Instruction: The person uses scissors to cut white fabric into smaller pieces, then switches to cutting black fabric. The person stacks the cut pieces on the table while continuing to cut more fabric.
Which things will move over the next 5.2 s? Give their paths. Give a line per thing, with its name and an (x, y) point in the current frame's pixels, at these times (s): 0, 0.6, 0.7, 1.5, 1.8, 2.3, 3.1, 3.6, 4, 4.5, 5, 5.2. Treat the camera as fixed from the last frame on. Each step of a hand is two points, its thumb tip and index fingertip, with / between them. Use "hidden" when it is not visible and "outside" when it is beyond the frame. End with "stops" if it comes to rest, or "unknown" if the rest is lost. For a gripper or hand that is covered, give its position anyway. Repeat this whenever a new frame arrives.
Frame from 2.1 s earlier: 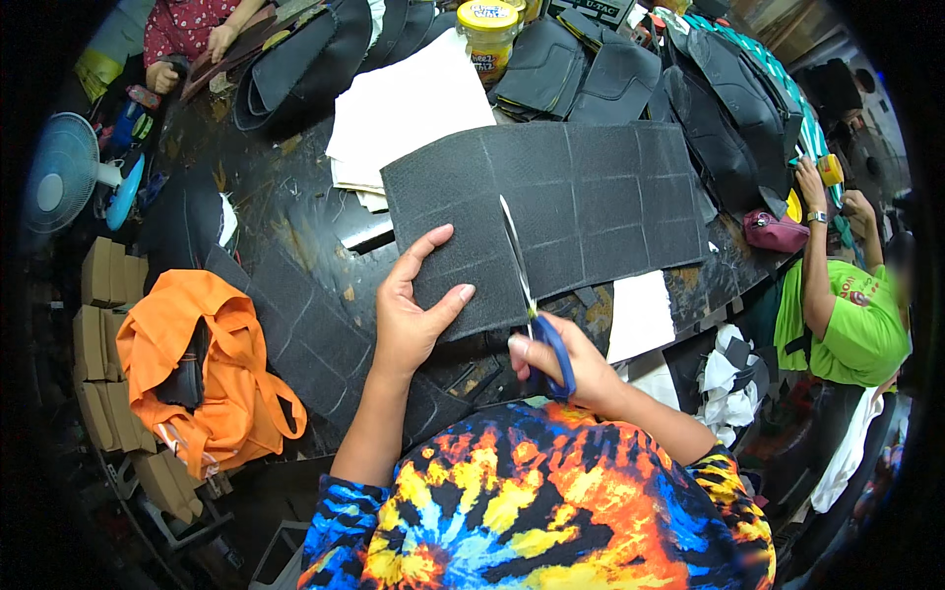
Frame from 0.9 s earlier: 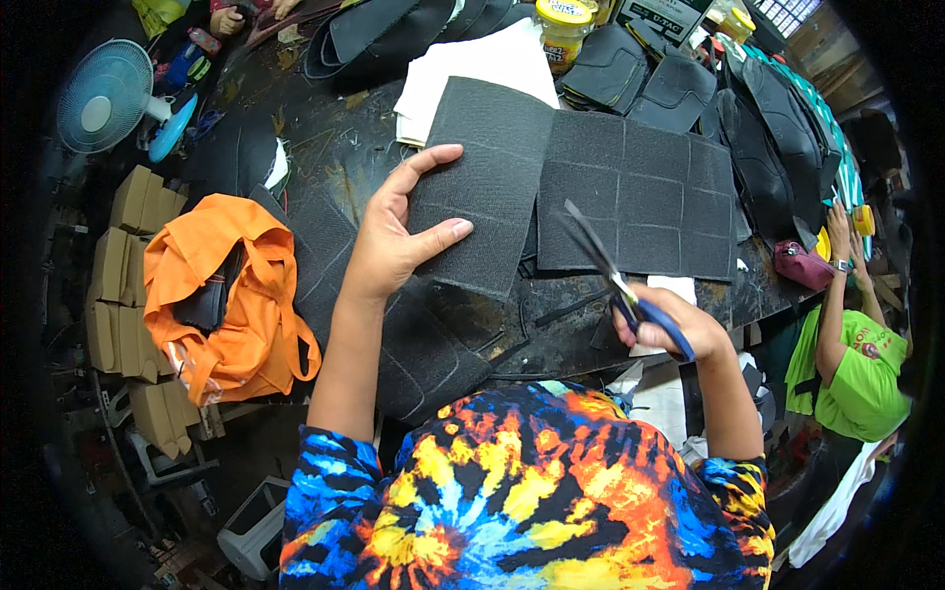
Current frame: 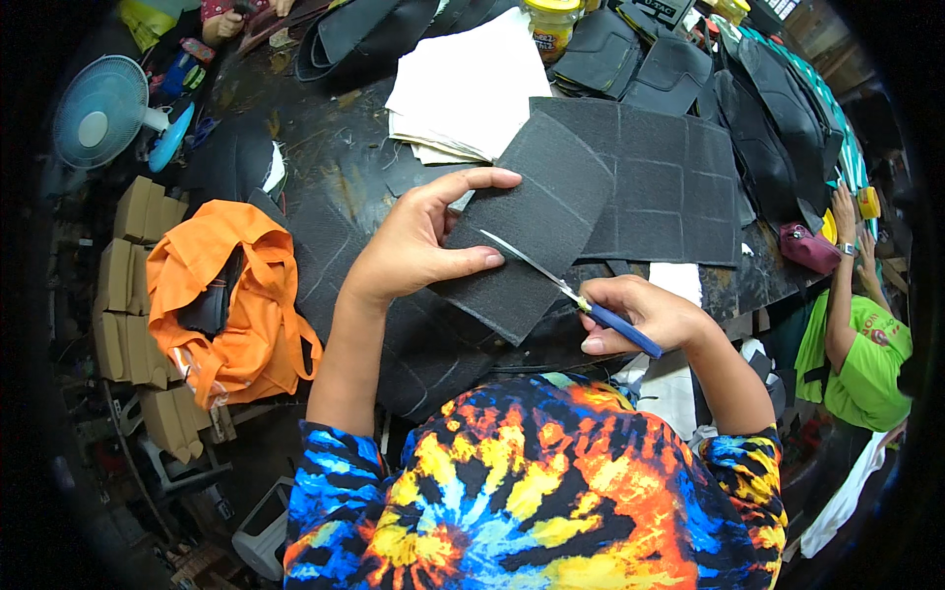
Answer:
blue-handled scissors: (577, 299) (562, 291) (582, 293) (609, 300) (593, 294) (572, 300) (583, 319) (626, 335) (631, 338) (624, 322) (619, 328) (612, 304)
large black fabric sheet with chalk grid: (650, 183) (650, 183) (650, 183) (650, 183) (650, 183) (650, 183) (650, 183) (650, 183) (693, 199) (691, 209) (682, 205) (675, 199)
black fabric piece: (524, 221) (501, 179) (481, 162) (487, 205) (503, 214) (504, 243) (451, 239) stops
left hand: (501, 262)/(512, 181) (475, 243)/(475, 177) (461, 210)/(455, 167) (462, 225)/(472, 166) (481, 235)/(489, 176) (486, 252)/(492, 190) (404, 274)/(392, 198) (454, 215)/(443, 173) (567, 218)/(563, 167) (563, 226)/(558, 174) stops
right hand: (582, 348)/(605, 333) (565, 332)/(598, 321) (582, 337)/(610, 326) (614, 352)/(624, 332) (599, 351)/(608, 326) (574, 348)/(599, 334) (585, 363)/(605, 352) (620, 358)/(616, 378) (627, 371)/(611, 371) (611, 350)/(595, 350) (597, 352)/(595, 365) (597, 335)/(590, 345)

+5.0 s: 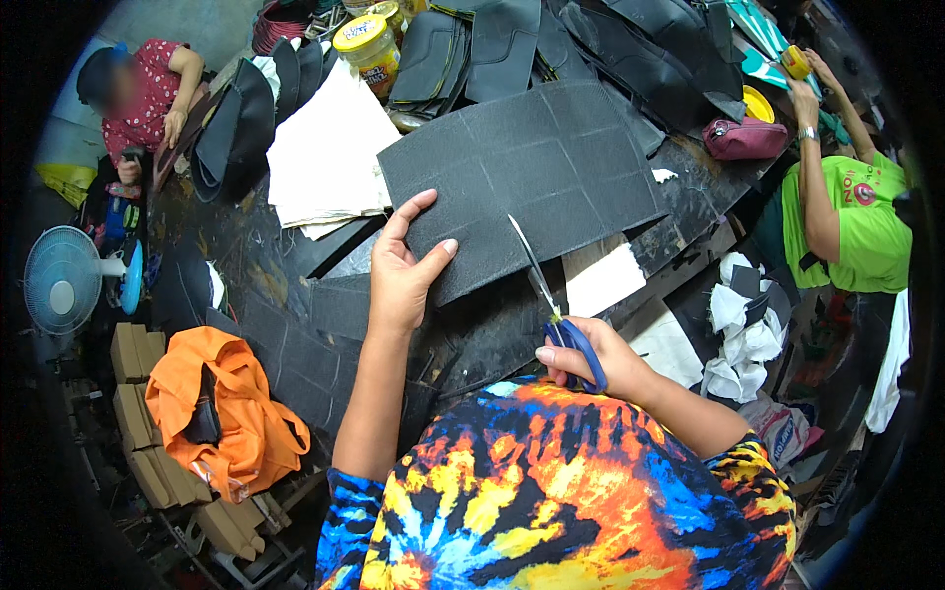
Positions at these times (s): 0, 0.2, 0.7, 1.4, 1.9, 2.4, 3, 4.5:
blue-handled scissors: (555, 314) (536, 295) (537, 283) (536, 288) (531, 256) (519, 210) (536, 306) (476, 287)
large black fabric sheet with chalk grid: (523, 180) (517, 177) (516, 197) (520, 204) (521, 202) (529, 194) (552, 184) (552, 184)
black fabric piece: hidden hidden hidden hidden hidden hidden (374, 251) (312, 217)
left hand: (456, 245)/(436, 195) (452, 243)/(430, 193) (454, 256)/(432, 200) (458, 261)/(435, 204) (464, 270)/(441, 209) (464, 274)/(441, 214) (376, 293)/(349, 219) (333, 294)/(302, 231)
right hand: (538, 348)/(547, 358) (527, 332)/(532, 341) (531, 318)/(520, 328) (515, 322)/(526, 340) (510, 291)/(512, 303) (496, 241)/(484, 240) (556, 353)/(561, 329) (481, 334)/(508, 317)

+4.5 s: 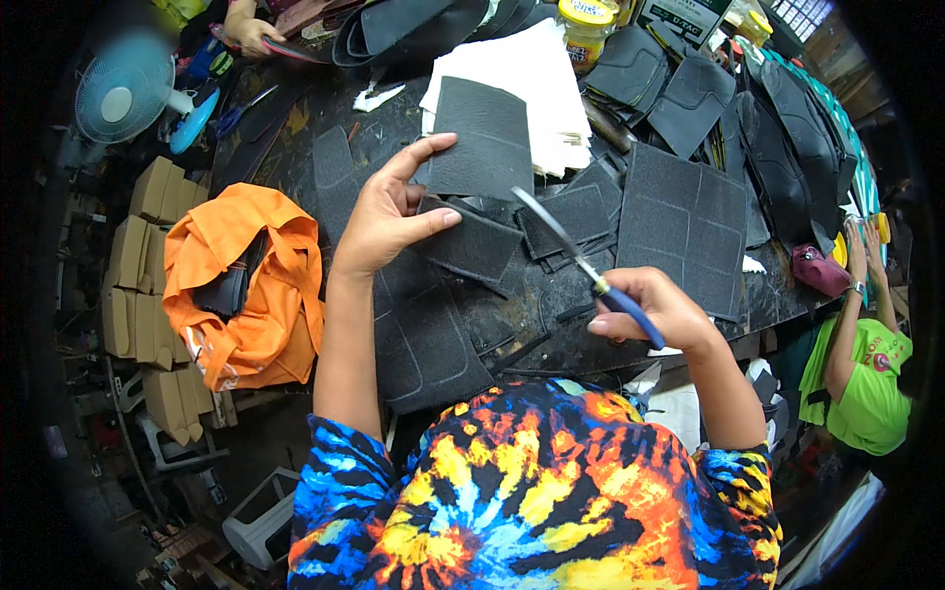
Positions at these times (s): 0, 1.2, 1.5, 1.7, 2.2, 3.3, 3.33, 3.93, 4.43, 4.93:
blue-handled scissors: (600, 285) (609, 306) (638, 308) (634, 306) (641, 313) (638, 324) (634, 332) (619, 326) (617, 336) (587, 321)
black fabric piece: (481, 142) (519, 204) (508, 237) (523, 251) (533, 258) (533, 223) (535, 224) (546, 238) (538, 246) (541, 262)
left hand: (464, 224)/(459, 149) (481, 215)/(473, 161) (474, 243)/(499, 200) (486, 257)/(513, 210) (494, 266)/(522, 218) (506, 241)/(512, 176) (510, 242)/(515, 174) (522, 262)/(543, 194) (514, 251)/(531, 188) (523, 274)/(537, 212)
right hand: (588, 328)/(612, 324) (608, 360)/(619, 338) (635, 362)/(636, 341) (631, 361)/(634, 336) (634, 355)/(650, 350) (645, 371)/(639, 353) (638, 386)/(635, 362) (620, 381)/(624, 350) (608, 377)/(632, 369) (580, 365)/(607, 356)

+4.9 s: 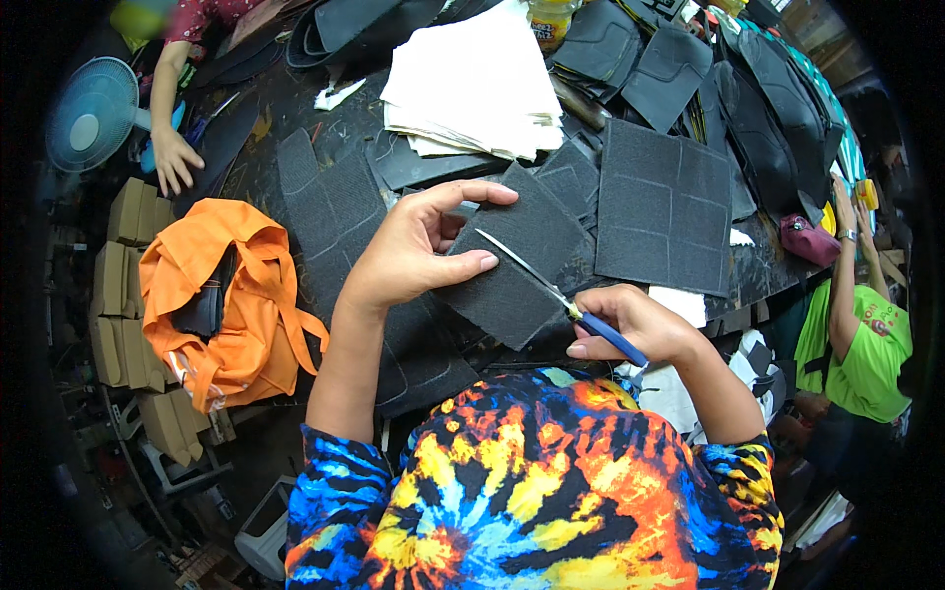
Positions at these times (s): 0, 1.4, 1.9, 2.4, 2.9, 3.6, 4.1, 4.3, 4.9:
blue-handled scissors: (570, 308) (725, 245) (645, 332) (639, 305) (635, 321) (636, 279) (641, 257) (648, 234) (665, 271)
large black fabric sheet with chalk grid: (664, 206) (672, 207) (619, 118) (593, 172) (592, 181) (605, 214) (605, 222) (606, 224) (640, 206)
black fabric piece: (514, 254) (458, 222) (458, 222) (458, 222) (458, 222) (458, 222) (458, 222) (458, 222) hidden
left hand: (496, 267)/(508, 199) (641, 207)/(628, 160) (591, 152)/(584, 102) (562, 198)/(558, 151) (564, 213)/(564, 165) (578, 249)/(576, 178) (584, 256)/(587, 188) (586, 261)/(595, 193) (533, 203)/(517, 124)
right hand: (566, 354)/(594, 342) (712, 255)/(697, 262) (644, 379)/(638, 366) (632, 339)/(617, 336) (615, 346)/(619, 353) (615, 302)/(613, 316) (618, 277)/(600, 273) (630, 256)/(613, 247) (667, 322)/(652, 308)

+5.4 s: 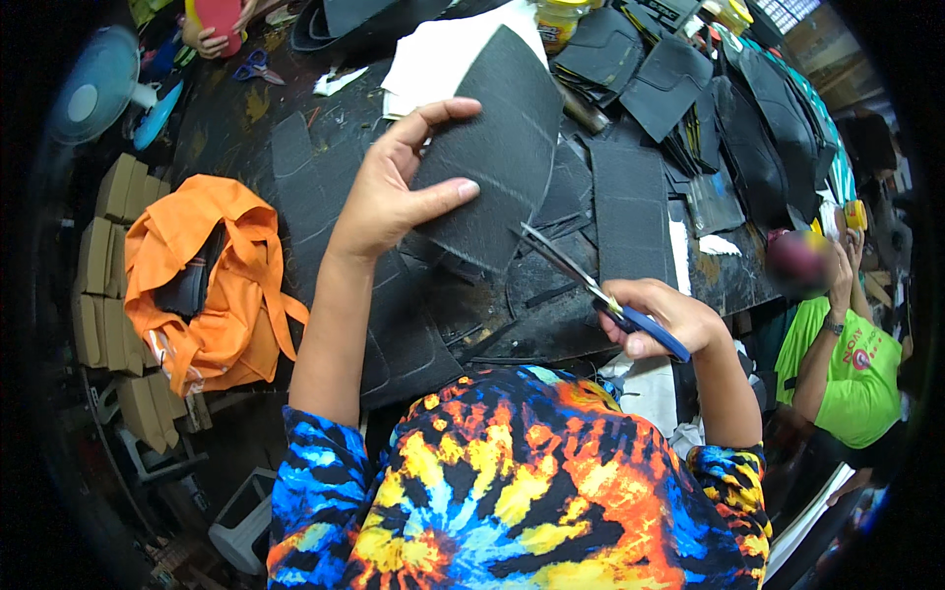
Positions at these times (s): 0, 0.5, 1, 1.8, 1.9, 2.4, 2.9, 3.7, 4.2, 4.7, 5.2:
blue-handled scissors: (607, 302) (587, 283) (580, 290) (556, 272) (576, 277) (600, 269) (593, 282) (563, 283) (592, 292) (621, 302) (642, 311)
black fabric piece: (493, 150) (499, 187) (480, 193) (481, 157) (463, 141) (498, 161) (503, 195) (494, 221) (444, 160) (529, 198) (607, 269)
left hand: (477, 193)/(476, 112) (478, 221)/(488, 139) (474, 230)/(482, 144) (463, 228)/(453, 146) (446, 185)/(432, 129) (468, 183)/(451, 146) (484, 211)/(495, 154) (483, 235)/(495, 168) (435, 186)/(428, 145) (510, 199)/(505, 149) (590, 264)/(599, 216)
right hand: (619, 355)/(618, 327) (591, 337)/(598, 310) (576, 337)/(599, 322) (551, 316)/(579, 307) (570, 325)/(594, 314) (589, 314)/(608, 309) (596, 334)/(602, 311) (560, 328)/(590, 321) (585, 339)/(606, 329) (609, 349)/(618, 337) (626, 345)/(627, 337)

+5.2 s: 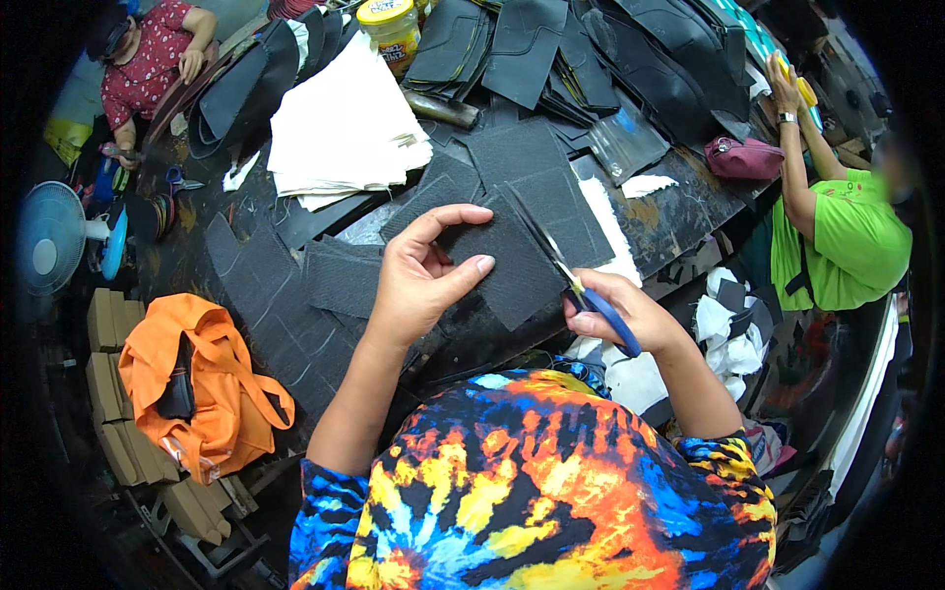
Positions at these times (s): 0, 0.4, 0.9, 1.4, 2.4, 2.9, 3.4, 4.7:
blue-handled scissors: (576, 286) (574, 275) (611, 285) (620, 310) (575, 286) (579, 280) (593, 270) (564, 272)
large black fabric sheet with chalk grid: (543, 189) (543, 189) (543, 189) (530, 175) (471, 200) (483, 212) (518, 218) (424, 185)
black fabric piece: (509, 263) (446, 274) (332, 270) (332, 270) (332, 270) (332, 270) (332, 270) hidden
left hand: (490, 264)/(483, 213) (429, 269)/(421, 224) (502, 259)/(488, 213) (530, 200)/(512, 147) (474, 241)/(441, 154) (492, 264)/(470, 174) (517, 284)/(509, 200) (404, 233)/(398, 166)
right hand: (565, 327)/(571, 317) (561, 316)/(579, 315) (618, 294)/(605, 317) (616, 349)/(604, 341) (552, 328)/(566, 320) (550, 312)/(563, 311) (567, 297)/(563, 298) (560, 323)/(573, 307)

